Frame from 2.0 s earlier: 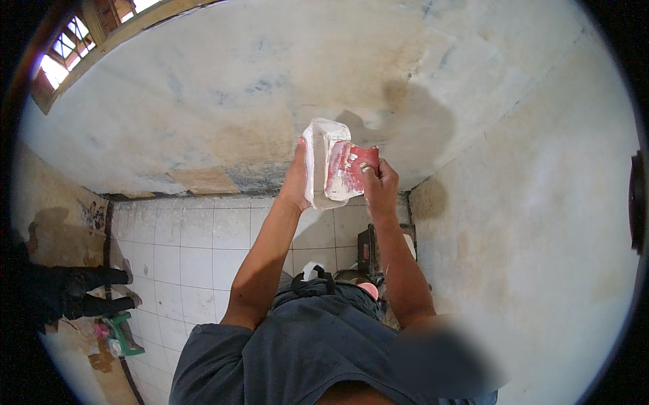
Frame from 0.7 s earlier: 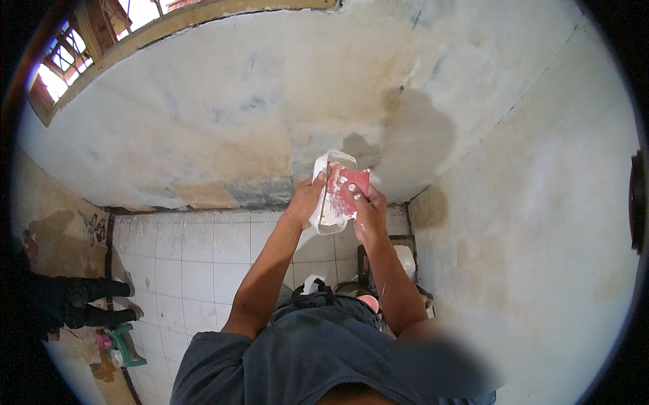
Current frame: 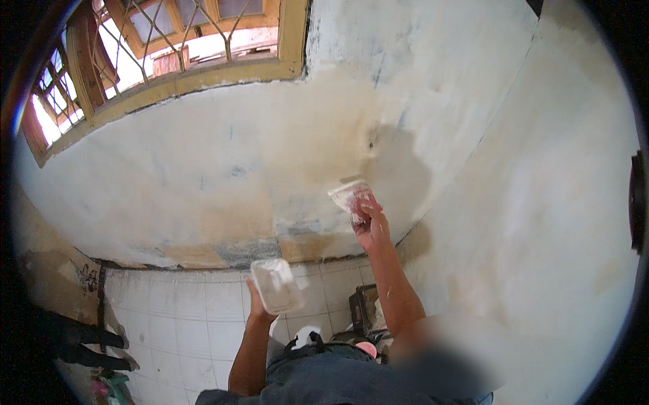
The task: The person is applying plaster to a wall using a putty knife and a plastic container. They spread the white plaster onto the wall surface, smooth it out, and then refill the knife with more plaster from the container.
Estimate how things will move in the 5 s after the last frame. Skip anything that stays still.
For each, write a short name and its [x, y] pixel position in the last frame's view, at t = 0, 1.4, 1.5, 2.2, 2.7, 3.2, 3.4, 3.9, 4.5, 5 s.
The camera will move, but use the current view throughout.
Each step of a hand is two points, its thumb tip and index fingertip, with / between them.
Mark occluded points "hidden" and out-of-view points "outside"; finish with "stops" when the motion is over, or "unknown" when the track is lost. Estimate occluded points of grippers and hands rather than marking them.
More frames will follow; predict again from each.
white plastic container: [277, 286] [224, 251] [223, 252] [219, 255] [212, 256] [214, 254] [211, 255] [217, 252] [210, 255] [211, 250]
red putty knife: [353, 197] [357, 52] [363, 48] [340, 46] [362, 48] [369, 43] [354, 28] [352, 11] outside outside
left hand: [243, 278]/[274, 267] [196, 242]/[221, 233] [194, 242]/[219, 233] [189, 248]/[214, 237] [183, 251]/[205, 240] [185, 249]/[208, 235] [183, 252]/[206, 239] [189, 248]/[211, 237] [180, 252]/[202, 237] [184, 248]/[205, 234]
right hand: [366, 203]/[365, 194] [352, 62]/[353, 63] [359, 58]/[359, 59] [334, 53]/[341, 50] [351, 56]/[357, 53] [359, 46]/[363, 45] [350, 34]/[353, 35] [343, 19]/[347, 20] outside outside

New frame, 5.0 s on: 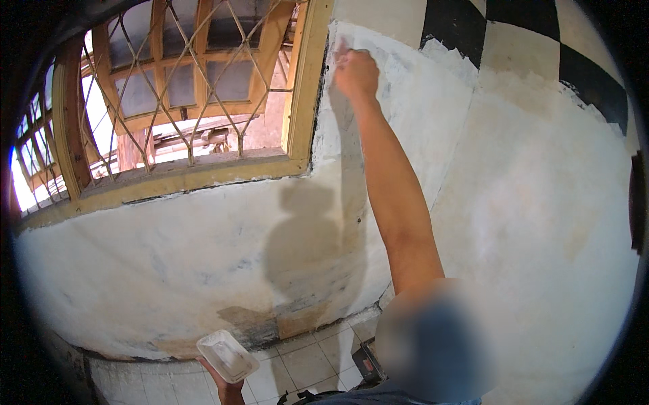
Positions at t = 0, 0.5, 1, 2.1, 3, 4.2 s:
white plastic container: [227, 355] [228, 361] [228, 360] [228, 361] [225, 358] [323, 337]
red putty knife: [342, 52] [342, 97] [352, 71] [339, 175] [355, 160] hidden
left hand: [198, 358]/[216, 340] [197, 366]/[214, 348] [195, 364]/[213, 346] [194, 365]/[215, 346] [193, 353]/[218, 341] [296, 317]/[329, 320]
right hand: [343, 60]/[346, 61] [350, 110]/[351, 106] [362, 79]/[358, 75] [337, 190]/[336, 186] [351, 173]/[355, 153] outside

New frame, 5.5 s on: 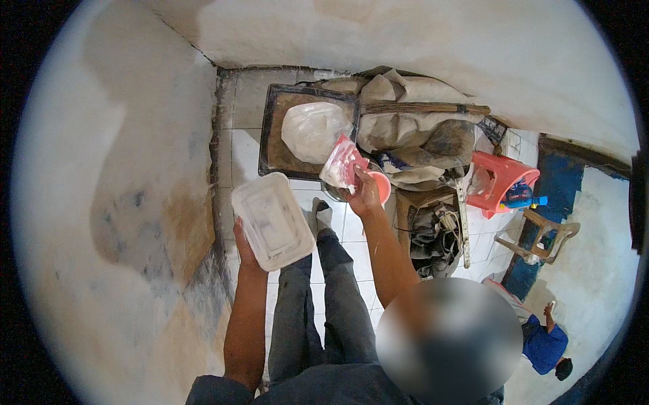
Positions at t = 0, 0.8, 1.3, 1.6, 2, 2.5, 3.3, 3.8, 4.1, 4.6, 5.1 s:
white plastic container: [273, 221] [267, 230] [268, 235] [270, 240] [269, 239] [272, 242] [272, 249] stops
red putty knife: [345, 164] [346, 138] [347, 140] [343, 137] [361, 155] [326, 141] [327, 138] [314, 139] [323, 165] [317, 167] [340, 155]
plastic bag of plaster powder: [314, 132] [314, 132] [314, 132] [314, 132] [314, 132] [314, 132] [307, 126] [313, 114] [311, 125] stops
left hand: [237, 218]/[262, 199] [233, 227]/[254, 210] [236, 235]/[253, 218] [237, 238]/[255, 221] [239, 240]/[258, 221] [241, 243]/[260, 227] [242, 249]/[261, 233] [241, 252]/[258, 237] [241, 250]/[259, 233] [246, 247]/[265, 231] [245, 253]/[262, 237]
right hand: [358, 167]/[352, 163] [358, 144]/[354, 139] [362, 143]/[360, 138] [359, 140]/[356, 134] [377, 153]/[370, 149] [337, 130]/[331, 127] [337, 131]/[330, 128] [328, 132]/[318, 122] [329, 159]/[321, 150] [332, 164]/[321, 155] [355, 146]/[346, 148]

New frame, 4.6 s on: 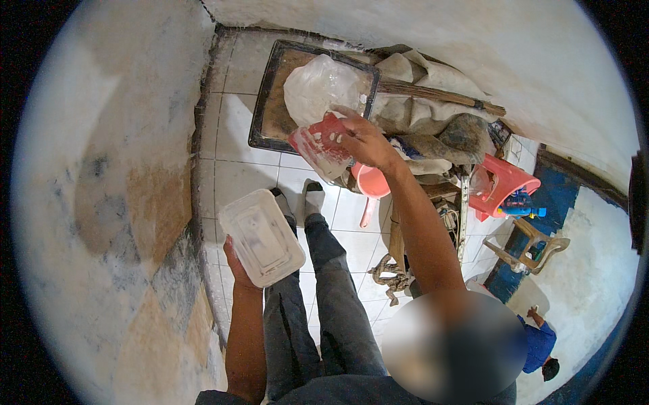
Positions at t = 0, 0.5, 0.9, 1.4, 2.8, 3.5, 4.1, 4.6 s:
red putty knife: [322, 144] [354, 132] [347, 102] [353, 87] [343, 94] stops
right hand: [342, 142]/[329, 130] [374, 123]/[362, 124] [355, 95]/[357, 103] [358, 96]/[358, 81] [327, 106]/[338, 89] [333, 102]/[337, 97] [335, 105]/[334, 100] [334, 109]/[332, 104]

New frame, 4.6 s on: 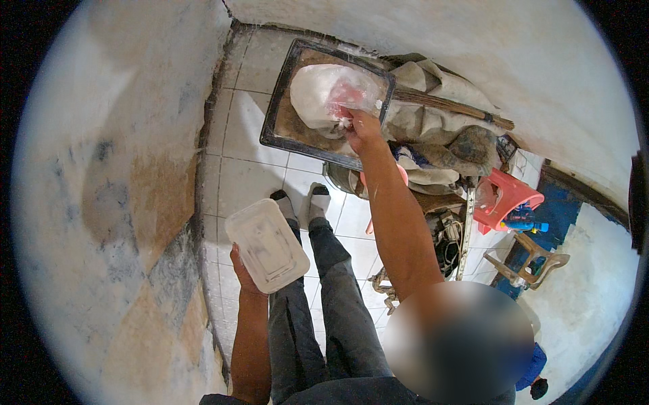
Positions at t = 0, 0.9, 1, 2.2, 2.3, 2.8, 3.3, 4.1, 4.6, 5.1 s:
white plastic container: [267, 245] [286, 166] [288, 164] [337, 189] [339, 191] [340, 170] [349, 151] [366, 161] stops
red putty knife: [347, 100] [349, 123] [349, 124] [359, 192] [361, 194] [360, 167] [362, 140] [379, 151] stops
pink water dipper: [400, 177] [400, 177] [400, 177] [400, 177] [400, 177] [378, 181] [412, 197] [420, 204] stops
left hand: [231, 245]/[255, 227] [269, 173]/[276, 159] [271, 172]/[276, 159] [322, 184]/[324, 177] [323, 185]/[327, 178] [324, 166]/[325, 161] [342, 166]/[333, 152] [360, 173]/[351, 161] stops
right hand: [341, 114]/[339, 109] [362, 125]/[357, 124] [362, 127]/[357, 125] [371, 199]/[373, 201] [374, 203]/[376, 201] [357, 209]/[358, 213] [380, 226]/[376, 226] [387, 236]/[384, 239] stops

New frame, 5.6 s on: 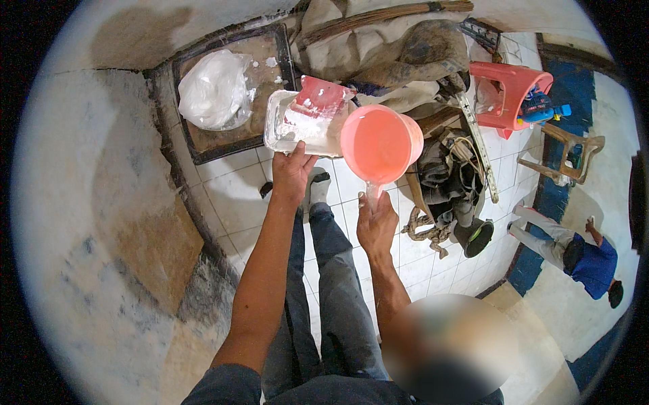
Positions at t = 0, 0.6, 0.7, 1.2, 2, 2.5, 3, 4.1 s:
pink water dipper: [379, 144] [394, 150] [395, 150] [389, 145] [392, 144] [386, 144] [393, 139] [350, 130]
left hand: [302, 143]/[295, 131] [298, 143]/[294, 133] [299, 143]/[293, 132] [298, 142]/[295, 133] [296, 142]/[290, 131] [295, 140]/[290, 129] [296, 141]/[290, 130] [282, 138]/[279, 128]
right hand: [365, 196]/[370, 201] [373, 199]/[369, 203] [374, 198]/[370, 202] [369, 195]/[371, 203] [376, 191]/[372, 196] [367, 194]/[371, 200] [377, 186]/[373, 192] [345, 171]/[359, 161]

